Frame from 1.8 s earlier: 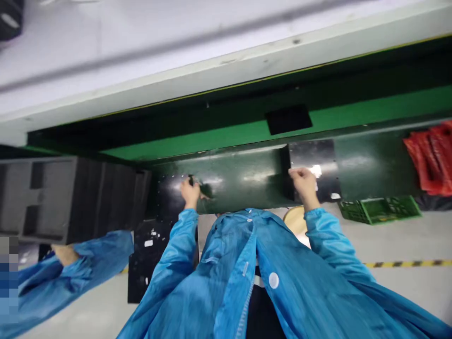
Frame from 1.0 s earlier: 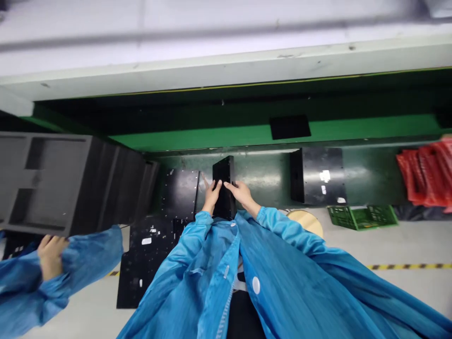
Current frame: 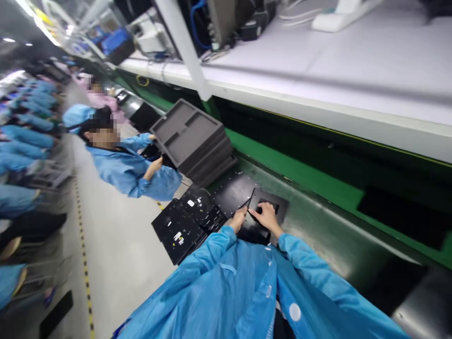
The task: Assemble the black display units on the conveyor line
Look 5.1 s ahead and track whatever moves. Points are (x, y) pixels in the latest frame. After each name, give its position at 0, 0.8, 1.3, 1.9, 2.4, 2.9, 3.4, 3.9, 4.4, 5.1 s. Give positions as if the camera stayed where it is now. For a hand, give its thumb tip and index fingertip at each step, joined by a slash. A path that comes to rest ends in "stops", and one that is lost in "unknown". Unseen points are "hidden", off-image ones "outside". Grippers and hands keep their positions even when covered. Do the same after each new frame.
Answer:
black fixture cover plate: (258, 213) (265, 217) (249, 195) (234, 199) (238, 191) stops
black slotted fixture base: (273, 209) (277, 209) (291, 221) (305, 223) (301, 227) stops
glossy black display panel: (403, 218) (403, 218) (403, 218) (403, 218) (348, 195) (340, 205) (330, 219) (303, 250) (295, 231) (295, 226)
left hand: (249, 205)/(251, 211) (255, 204)/(257, 209) (235, 186)/(238, 191) (244, 179)/(245, 175) (336, 197)/(321, 180) unknown
right hand: (249, 209)/(256, 209) (256, 209)/(266, 209) (290, 210)/(295, 212) (329, 225)/(321, 231) (317, 232)/(320, 237) (322, 240)/(321, 242) (343, 230)/(335, 227) (315, 248)/(313, 252) (302, 225)/(303, 228) (304, 228)/(308, 227)

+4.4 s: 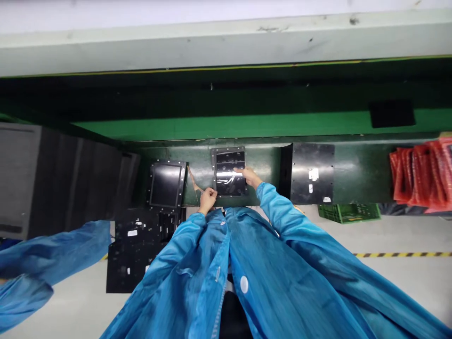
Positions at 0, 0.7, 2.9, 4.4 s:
left hand: (215, 193)/(215, 194) (216, 189)/(214, 196) (224, 153)/(219, 149) (221, 155)/(216, 152)
right hand: (231, 167)/(234, 169) (233, 168)/(236, 165) (239, 152)/(241, 148) (238, 150)/(242, 152)

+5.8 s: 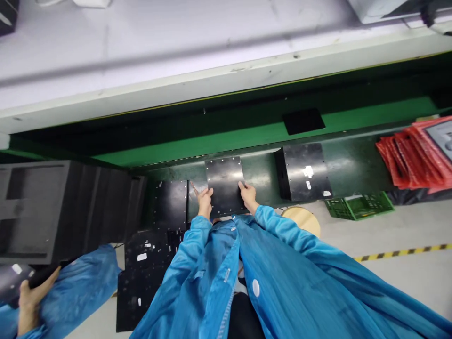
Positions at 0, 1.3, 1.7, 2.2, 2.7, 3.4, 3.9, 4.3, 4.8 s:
black fixture cover plate: (225, 185) (303, 176) (311, 174) (302, 170) stops
black fixture cover plate: (171, 203) (171, 203) (171, 203) (183, 201) (210, 193) (197, 197) (195, 203) (197, 211) (199, 212)
black slotted fixture base: hidden hidden hidden hidden (221, 190) (203, 184) (200, 188) (202, 191) (203, 191)
right hand: (238, 183)/(237, 185) (322, 171)/(322, 178) (329, 173)/(330, 176) (214, 199)/(216, 201) (211, 199)/(214, 196) (190, 194)/(198, 188) (183, 197)/(193, 191) (184, 196)/(193, 191) (187, 198)/(193, 193)

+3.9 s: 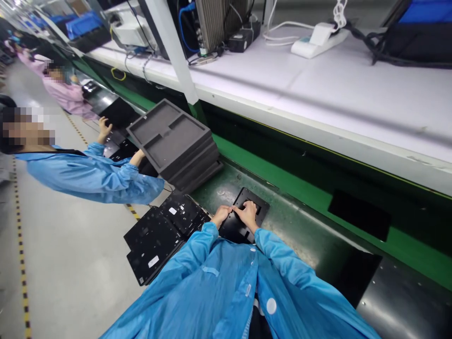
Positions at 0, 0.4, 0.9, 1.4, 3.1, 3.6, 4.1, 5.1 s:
black fixture cover plate: (239, 218) (234, 224) (233, 226) (232, 227) (232, 225) (224, 196) stops
black slotted fixture base: (251, 210) (249, 213) (249, 214) (247, 216) (248, 214) (274, 219) (302, 247) (285, 236)
glossy black display panel: (360, 214) (360, 214) (360, 214) (360, 214) (360, 214) (360, 214) (360, 214) (311, 198)
left hand: (236, 206)/(230, 214) (236, 207)/(230, 213) (233, 209)/(228, 216) (234, 209)/(231, 215) (233, 206)/(230, 210) (217, 186)/(215, 190) (269, 188)/(267, 179) (292, 182)/(285, 182)
right hand: (233, 205)/(243, 207) (234, 204)/(242, 206) (233, 207)/(240, 208) (232, 208)/(239, 210) (229, 207)/(239, 207) (276, 210)/(282, 207) (320, 252)/(322, 246) (296, 232)/(291, 234)

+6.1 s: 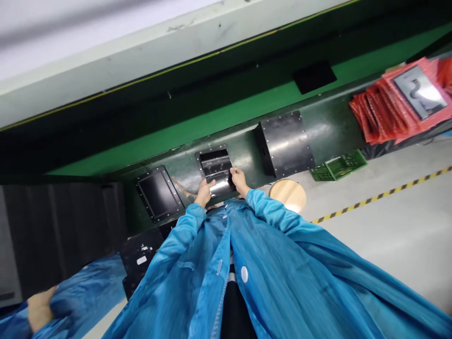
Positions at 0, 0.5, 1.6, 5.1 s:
left hand: (216, 177)/(214, 175) (213, 185)/(206, 184) (213, 194)/(208, 196) unknown
right hand: (227, 167)/(226, 173) (229, 168)/(230, 171) (235, 188)/(240, 187) unknown

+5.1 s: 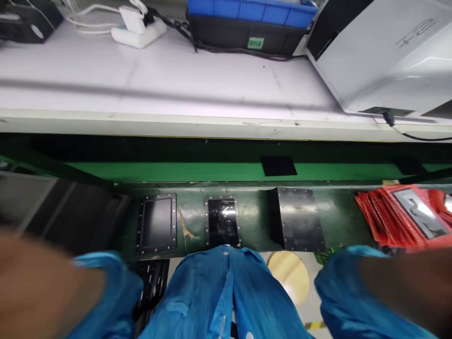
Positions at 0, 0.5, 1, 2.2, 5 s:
black fixture cover plate: (157, 223) (157, 223) hidden (196, 233) hidden

